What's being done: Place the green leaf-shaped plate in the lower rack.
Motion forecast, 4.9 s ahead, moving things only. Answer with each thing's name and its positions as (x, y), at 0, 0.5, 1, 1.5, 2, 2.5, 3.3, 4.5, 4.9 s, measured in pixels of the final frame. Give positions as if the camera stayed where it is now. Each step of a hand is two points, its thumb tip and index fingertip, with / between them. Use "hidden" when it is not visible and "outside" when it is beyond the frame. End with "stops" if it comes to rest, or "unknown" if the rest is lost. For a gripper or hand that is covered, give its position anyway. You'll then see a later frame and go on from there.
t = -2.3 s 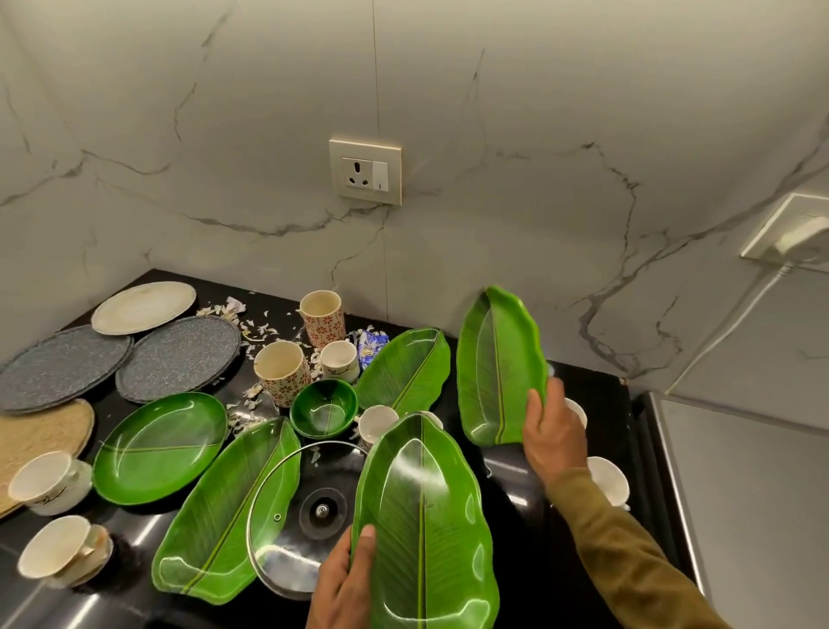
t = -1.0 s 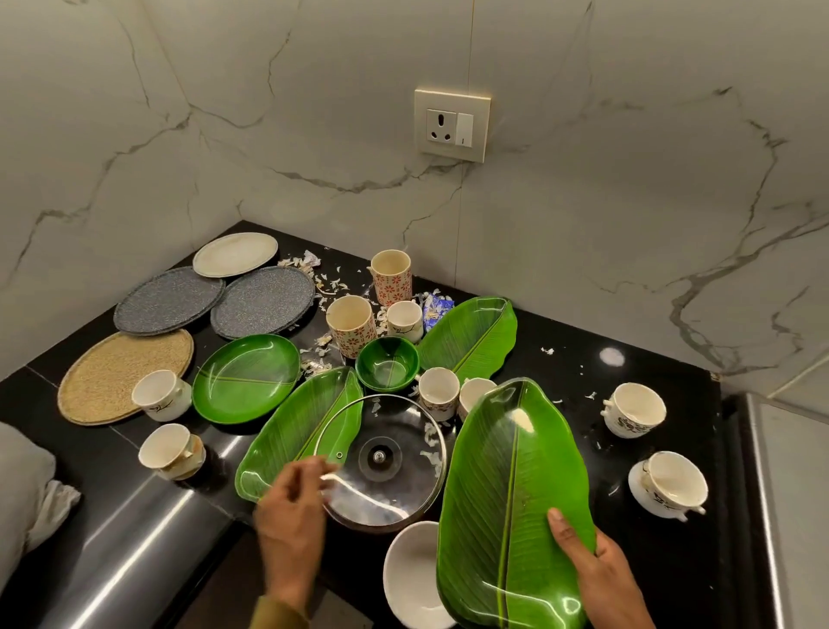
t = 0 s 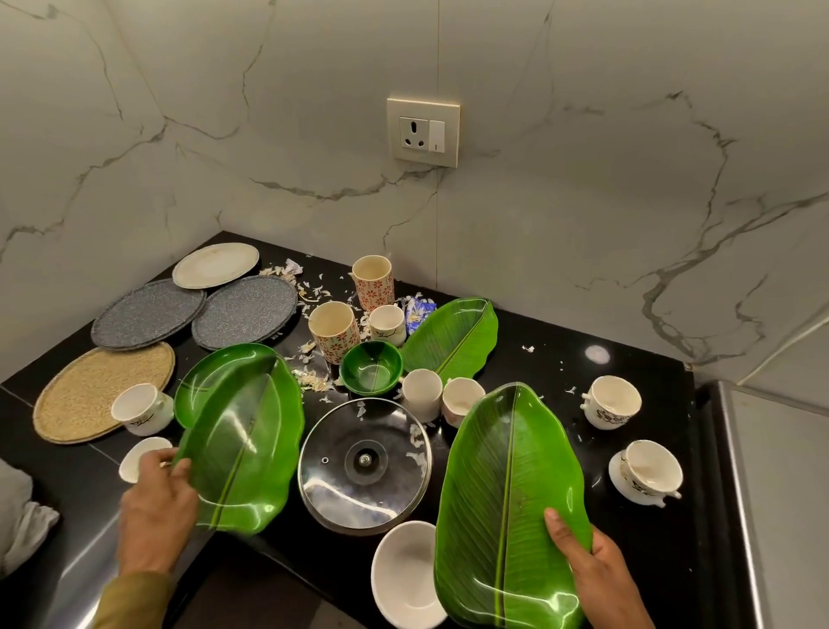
green leaf-shaped plate: (510, 511) (491, 509) (547, 519) hidden hidden hidden hidden hidden hidden
green leaf-shaped plate: (242, 444) (358, 450) (476, 499) (480, 509) (446, 516) (412, 491) (435, 506) hidden hidden
green leaf-shaped plate: (451, 340) (451, 340) (451, 340) (451, 340) (451, 340) (451, 340) (534, 390) (633, 627) outside
left hand: (184, 468)/(181, 461) (299, 475)/(303, 470) (410, 503)/(412, 504) (450, 529)/(462, 521) (432, 579)/(426, 539) (409, 572)/(404, 532) (424, 556)/(415, 526) outside/(563, 613) (574, 622)/(537, 577)
right hand: (548, 533)/(525, 514) (526, 505)/(509, 508) (558, 494)/(508, 492) (509, 556)/(498, 522) (518, 405)/(516, 408) (473, 361)/(481, 366) (584, 373)/(594, 372) (635, 547)/(615, 542) (697, 622)/(687, 585)

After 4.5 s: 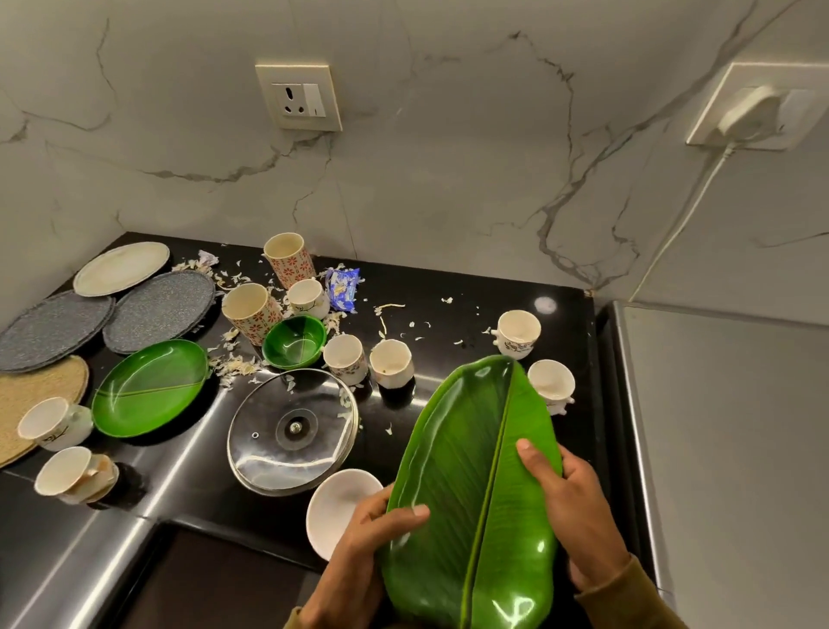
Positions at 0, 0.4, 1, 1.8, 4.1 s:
green leaf-shaped plate: (477, 493) (531, 504) outside hidden outside
left hand: (436, 548)/(451, 507) (464, 513)/(439, 487) outside outside outside
right hand: (519, 444)/(505, 445) (568, 492)/(565, 467) outside outside outside

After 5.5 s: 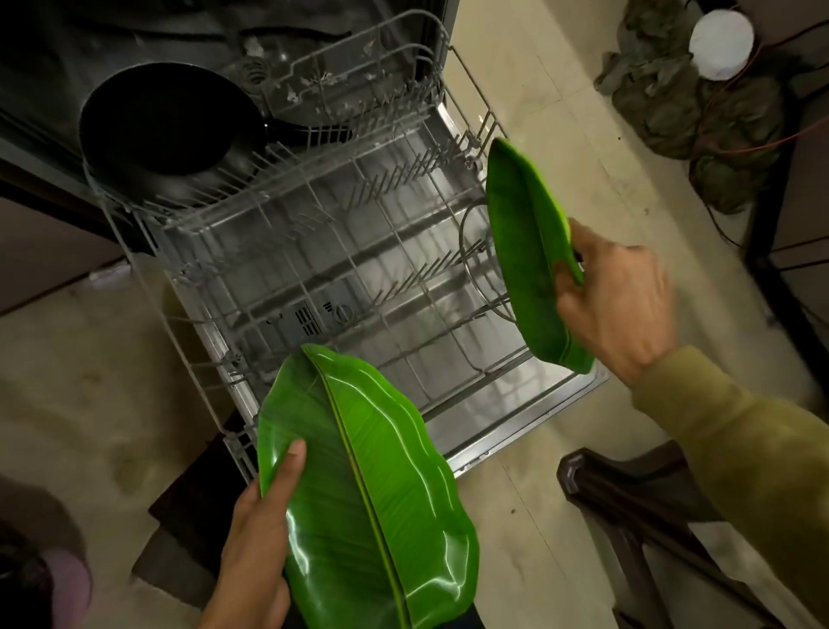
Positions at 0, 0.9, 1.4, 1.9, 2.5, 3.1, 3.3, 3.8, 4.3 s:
green leaf-shaped plate: hidden hidden hidden (309, 572) (360, 495) (358, 500) (355, 502) (367, 506) (368, 499)
green leaf-shaped plate: (367, 493) (359, 496) (366, 487) (385, 492) (552, 245) (486, 281) (478, 283) (464, 287) (457, 295)
green leaf-shaped plate: (536, 257) (483, 282) (459, 287) stops
left hand: (306, 441)/(314, 435) (301, 455)/(315, 445) (304, 438)/(311, 434) (276, 440)/(343, 439) (278, 436)/(300, 440) (258, 450)/(285, 453) (267, 454)/(295, 454) (285, 449)/(314, 453) (269, 437)/(315, 442)
right hand: (570, 267)/(558, 232) (508, 285)/(513, 263) (450, 339)/(458, 316) (422, 442)/(429, 421) (579, 269)/(606, 241) (506, 298)/(510, 285) (502, 293)/(506, 280) (480, 291)/(492, 276) (463, 324)/(483, 305)

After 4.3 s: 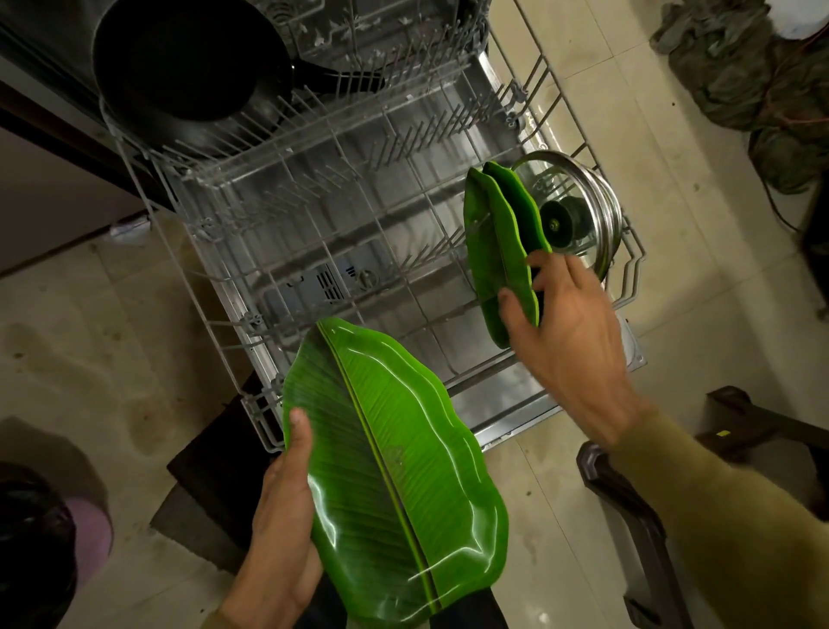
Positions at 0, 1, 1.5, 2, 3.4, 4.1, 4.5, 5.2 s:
green leaf-shaped plate: hidden (379, 450) (377, 463) (372, 468) (535, 217) (481, 254) (467, 271) (463, 274)
green leaf-shaped plate: (392, 472) (518, 303) (522, 227) (496, 245) (486, 254) stops
green leaf-shaped plate: (499, 257) (506, 247) stops
left hand: (289, 399)/(336, 409) (319, 404)/(335, 402) (314, 410)/(321, 411) (308, 416)/(323, 413) (423, 427)/(441, 414) (369, 438)/(392, 425) stops
right hand: (503, 291)/(525, 271) (563, 289)/(590, 292) (546, 252)/(552, 217) (515, 256)/(524, 217) (573, 228)/(564, 185) (502, 257)/(511, 199) (487, 296)/(502, 229) (483, 343)/(509, 290)

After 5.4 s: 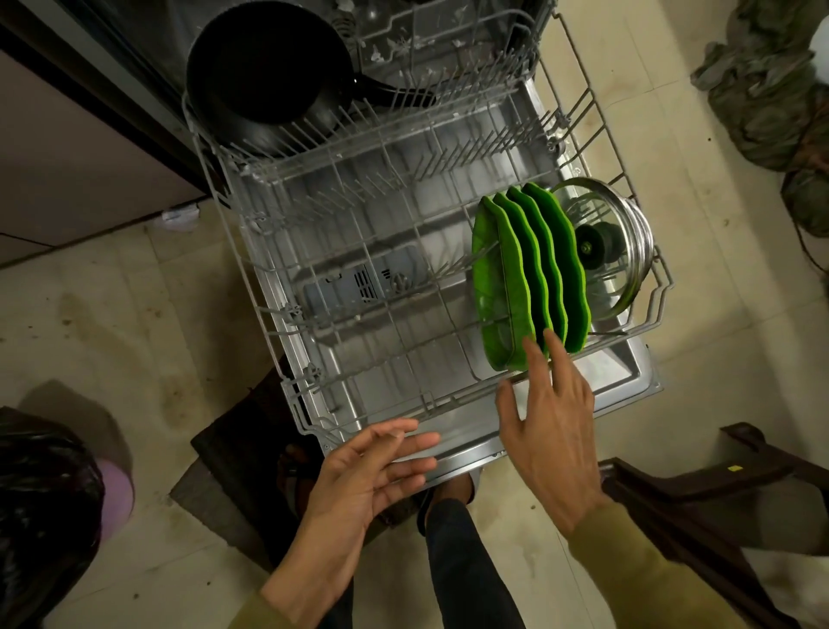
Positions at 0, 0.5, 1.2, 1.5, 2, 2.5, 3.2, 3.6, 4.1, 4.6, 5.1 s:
left hand: (399, 431)/(418, 424) (315, 428)/(359, 417) unknown
right hand: (503, 383)/(529, 343) (508, 315)/(547, 215) unknown

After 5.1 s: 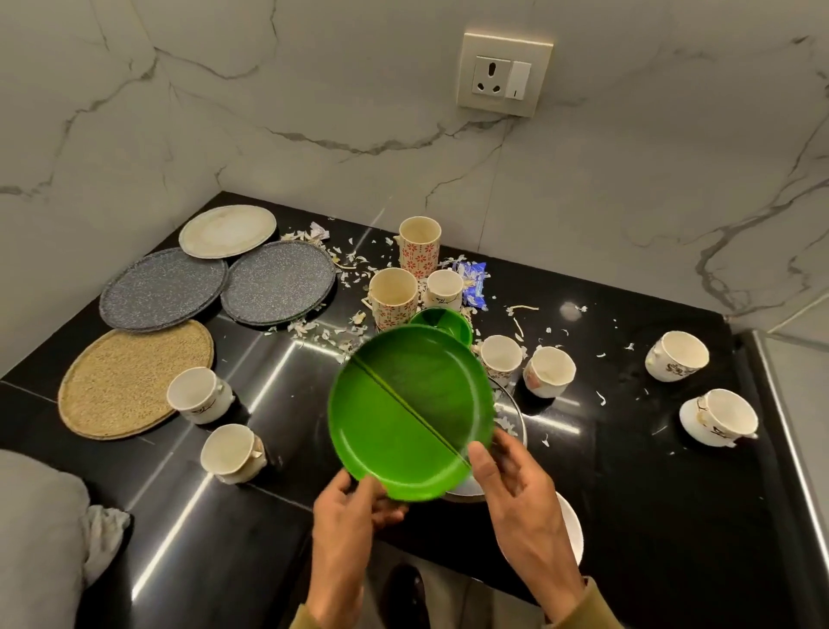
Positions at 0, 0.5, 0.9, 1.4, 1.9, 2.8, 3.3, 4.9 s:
round green plate: (411, 412) (581, 518) outside outside (464, 566) outside outside hidden
glass pot lid: (499, 428) (499, 428) (499, 428) (499, 428) (499, 428) outside outside outside
left hand: (382, 479)/(388, 477) (531, 552)/(530, 537) outside outside (431, 599)/(424, 587) outside outside unknown
right hand: (470, 453)/(470, 433) (627, 547)/(610, 538) outside outside (540, 433)/(542, 449) outside unknown

